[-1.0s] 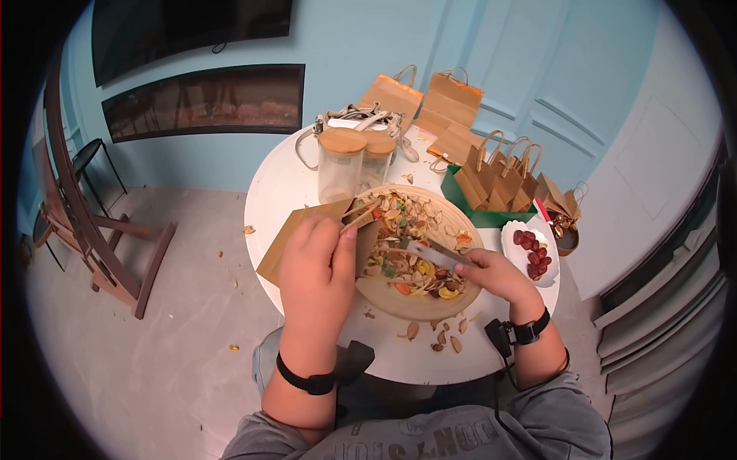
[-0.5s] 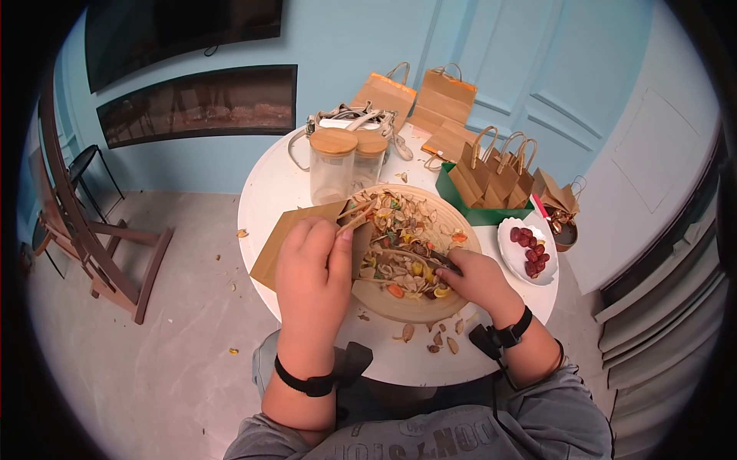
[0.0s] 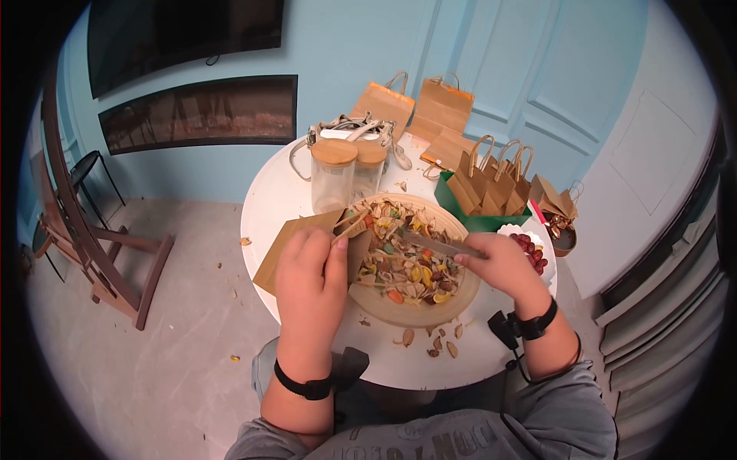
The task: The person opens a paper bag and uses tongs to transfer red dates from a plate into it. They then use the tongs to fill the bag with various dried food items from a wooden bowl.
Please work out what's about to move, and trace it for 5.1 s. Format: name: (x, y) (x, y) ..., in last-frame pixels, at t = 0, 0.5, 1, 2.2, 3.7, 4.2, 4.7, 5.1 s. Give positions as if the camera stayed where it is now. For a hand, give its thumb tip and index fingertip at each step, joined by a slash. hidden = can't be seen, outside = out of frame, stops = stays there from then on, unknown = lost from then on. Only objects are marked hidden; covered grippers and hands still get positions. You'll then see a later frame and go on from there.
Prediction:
metal tongs: (441, 245) (422, 239) (452, 289) (452, 233) (426, 254) (430, 248) (399, 227) (427, 200)
left hand: (342, 240)/(332, 248) (336, 238)/(329, 242) (332, 242)/(324, 245) (342, 234)/(335, 237) (326, 239)/(316, 241) (327, 238)/(320, 235) (321, 237)/(315, 235) (301, 232)/(293, 234)
right hand: (458, 259)/(474, 256) (448, 260)/(459, 236) (465, 312)/(473, 291) (468, 252)/(484, 248) (433, 271)/(446, 266) (441, 262)/(456, 261) (424, 241)/(447, 233) (448, 222)/(460, 226)

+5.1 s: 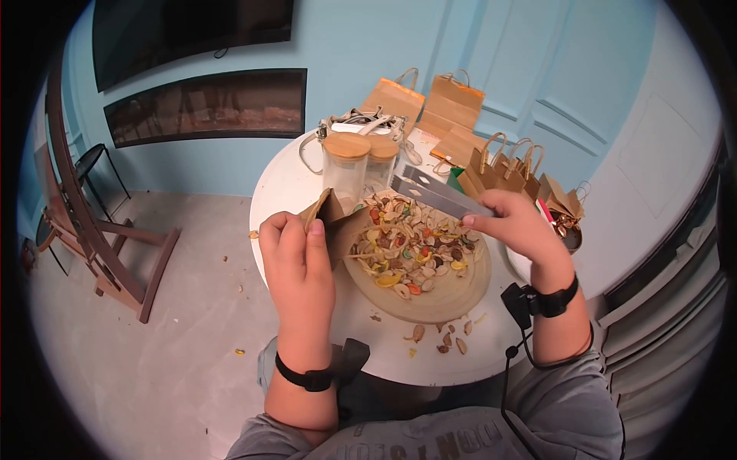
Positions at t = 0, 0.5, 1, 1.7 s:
metal tongs: (442, 195) (421, 243) (427, 246) (440, 195)
left hand: (317, 225)/(308, 228) (306, 230)/(301, 230) (311, 231)/(302, 233) (329, 234)/(321, 237)
right hand: (463, 218)/(474, 223) (433, 255)/(448, 260) (435, 263)/(448, 261) (463, 218)/(471, 232)

